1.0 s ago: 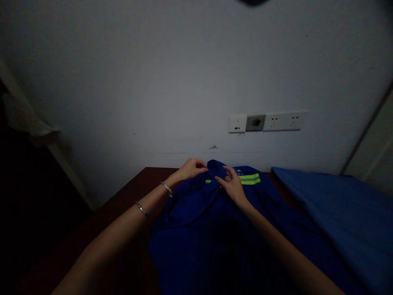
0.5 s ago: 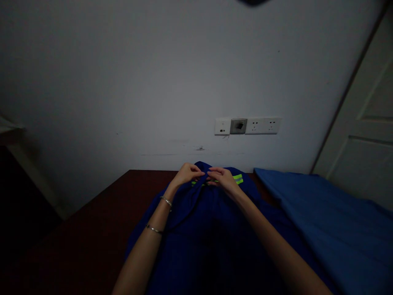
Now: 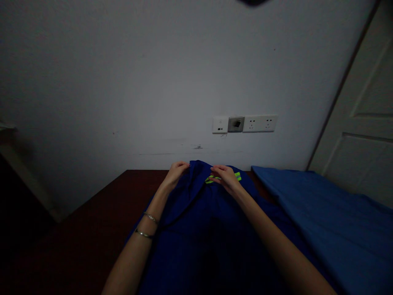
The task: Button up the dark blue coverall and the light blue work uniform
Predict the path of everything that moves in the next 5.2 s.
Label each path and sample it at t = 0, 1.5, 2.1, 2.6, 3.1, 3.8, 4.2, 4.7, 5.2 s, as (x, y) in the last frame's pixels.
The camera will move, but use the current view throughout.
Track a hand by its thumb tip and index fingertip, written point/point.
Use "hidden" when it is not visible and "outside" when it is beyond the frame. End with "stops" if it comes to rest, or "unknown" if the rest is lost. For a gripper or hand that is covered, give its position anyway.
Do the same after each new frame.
left hand: (191, 166)/(191, 167) (202, 177)/(197, 173) (203, 178)/(197, 172) (204, 179)/(200, 174) (204, 179)/(202, 177) (205, 174)/(203, 179) (202, 177)/(199, 180) (205, 179)/(206, 177) (205, 181)/(205, 180)
right hand: (212, 169)/(213, 168) (206, 171)/(208, 170) (208, 168)/(208, 169) (209, 176)/(208, 166) (210, 179)/(208, 169) (208, 176)/(201, 166) (206, 175)/(206, 163) (208, 175)/(204, 165) (213, 174)/(212, 173)

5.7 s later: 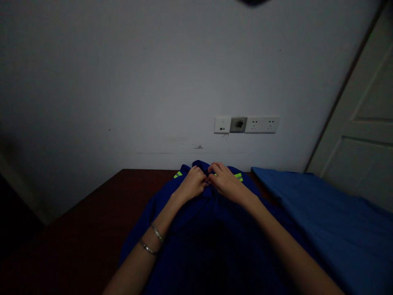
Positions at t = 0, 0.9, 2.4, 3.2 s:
right hand: (211, 180)/(208, 181) (209, 178)/(209, 179) (214, 185)/(214, 190) (213, 176)/(212, 181)

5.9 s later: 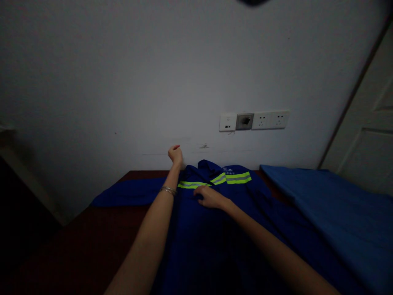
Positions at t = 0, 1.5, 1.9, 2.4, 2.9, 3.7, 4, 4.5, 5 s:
left hand: (178, 150)/(179, 146) (196, 196)/(196, 196) (193, 191)/(194, 191) (193, 190)/(194, 190) (193, 189)/(194, 190) (192, 190)/(194, 191) (193, 188)/(191, 193) (197, 187)/(194, 197) (195, 188)/(193, 197)
right hand: (200, 200)/(193, 196) (200, 184)/(197, 183) (199, 185)/(195, 183) (198, 186)/(194, 185) (197, 187)/(196, 189) (197, 188)/(197, 190) stops

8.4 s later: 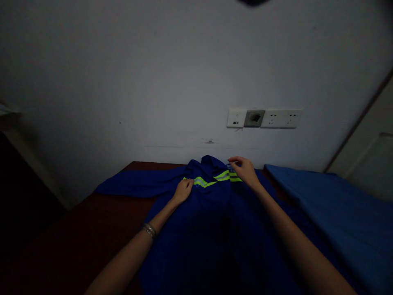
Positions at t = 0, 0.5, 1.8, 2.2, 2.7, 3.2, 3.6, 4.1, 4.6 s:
left hand: (192, 181)/(196, 182) (190, 193)/(187, 183) (237, 185)/(238, 188) (236, 176)/(236, 179) (237, 182)/(236, 183) (236, 174)/(236, 176) (241, 175)/(239, 178) stops
right hand: (231, 163)/(228, 162) (247, 193)/(242, 188) (252, 187)/(247, 184) (244, 189)/(241, 189) (242, 187)/(241, 189) (244, 182)/(243, 184) stops

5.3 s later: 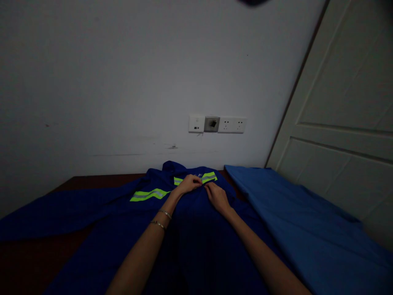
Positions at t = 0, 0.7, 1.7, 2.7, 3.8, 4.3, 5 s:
dark blue coverall with reflective stripes: (188, 232) (187, 233) (186, 233) (181, 244) (184, 253) (187, 250) (191, 260)
left hand: (200, 185)/(203, 186) (201, 185)/(204, 187) (202, 187)/(200, 191) (180, 230)/(186, 216) (240, 187)/(238, 188) (250, 187)/(253, 187) (273, 219)/(264, 204)
right hand: (207, 187)/(205, 188) (208, 187)/(206, 188) (212, 194)/(206, 190) (251, 216)/(247, 210) (236, 154)/(237, 147) (266, 216)/(255, 175) (300, 194)/(282, 194)

